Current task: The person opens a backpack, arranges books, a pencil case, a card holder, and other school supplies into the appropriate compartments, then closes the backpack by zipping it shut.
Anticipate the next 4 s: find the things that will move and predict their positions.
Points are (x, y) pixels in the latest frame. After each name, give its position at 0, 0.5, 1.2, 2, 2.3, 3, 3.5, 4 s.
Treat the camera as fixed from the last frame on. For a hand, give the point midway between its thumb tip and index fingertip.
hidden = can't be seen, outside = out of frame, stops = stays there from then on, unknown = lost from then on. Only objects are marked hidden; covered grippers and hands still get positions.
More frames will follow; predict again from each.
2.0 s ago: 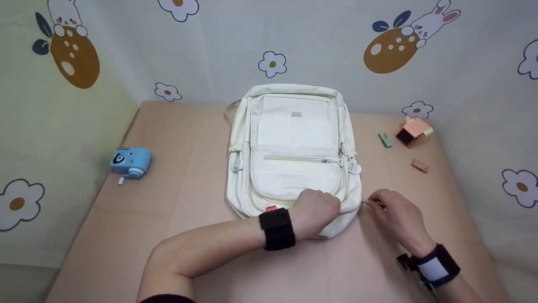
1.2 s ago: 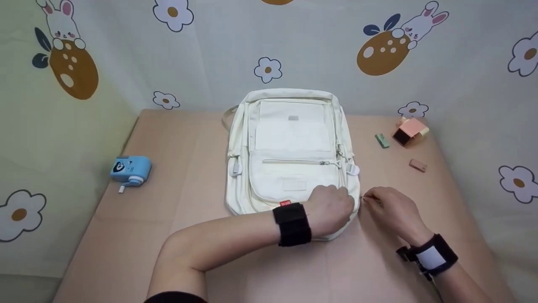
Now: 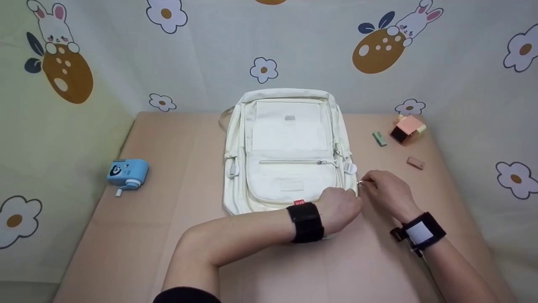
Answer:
left hand: (344, 211) (345, 212) (345, 211) (338, 216) (328, 201) (327, 158) stops
right hand: (359, 186) (355, 170) (351, 161) (357, 160) (360, 154) (336, 155) (340, 150) (337, 153)

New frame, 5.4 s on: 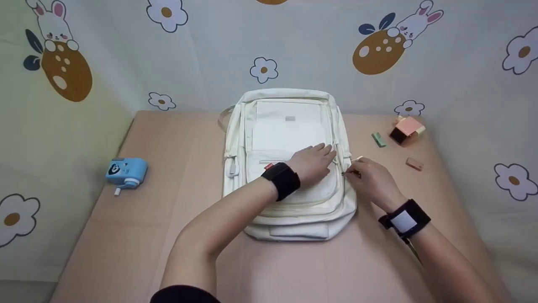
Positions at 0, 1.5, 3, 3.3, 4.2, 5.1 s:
left hand: (329, 162) (319, 187) (299, 208) (299, 207) (280, 215) (272, 209)
right hand: (344, 177) (348, 193) (351, 202) (348, 208) (345, 211) (339, 213)

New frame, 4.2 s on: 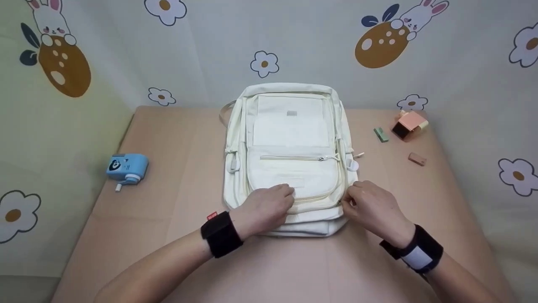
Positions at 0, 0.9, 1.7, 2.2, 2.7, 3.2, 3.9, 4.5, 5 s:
left hand: (281, 211) (273, 205) (262, 209) (260, 203) (260, 202) (259, 203) (252, 200) stops
right hand: (346, 206) (340, 209) (329, 212) (327, 213) (310, 214) (292, 214) (291, 217) (269, 215) (275, 210)

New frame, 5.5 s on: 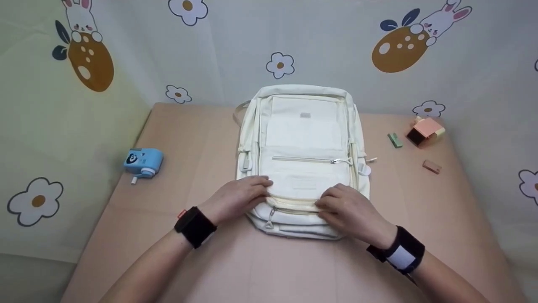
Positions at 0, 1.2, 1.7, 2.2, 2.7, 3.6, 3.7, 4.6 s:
left hand: (263, 200) (266, 214) (257, 208) (251, 203) (253, 204) (249, 196) (247, 192) (245, 184)
right hand: (314, 211) (309, 213) (310, 214) (310, 213) (291, 213) (291, 210) (291, 210) (278, 213)

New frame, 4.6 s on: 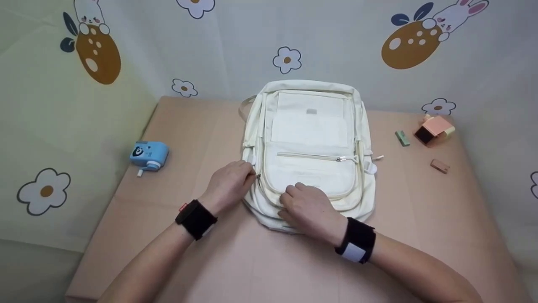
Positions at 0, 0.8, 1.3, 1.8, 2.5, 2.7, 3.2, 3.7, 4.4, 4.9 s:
left hand: (249, 179) (249, 172) (251, 151) (251, 143) (259, 163) (270, 184) (273, 173) (277, 161) (280, 141) (280, 132)
right hand: (282, 209) (277, 203) (277, 203) (277, 205) (313, 211) (316, 210) (321, 192) (330, 179) (356, 147) (354, 137)

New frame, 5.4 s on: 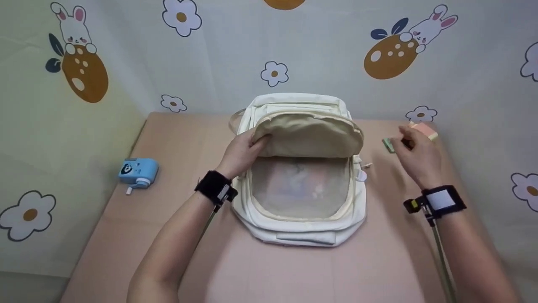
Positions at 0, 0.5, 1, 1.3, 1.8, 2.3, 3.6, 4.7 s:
pink pencil sharpener: (422, 132) (416, 133) (414, 133) (414, 134) (419, 126) (412, 119) (323, 171) (322, 166)
right hand: (391, 136) (410, 135) (411, 137) (413, 141) (411, 132) (412, 126) (326, 176) (330, 168)

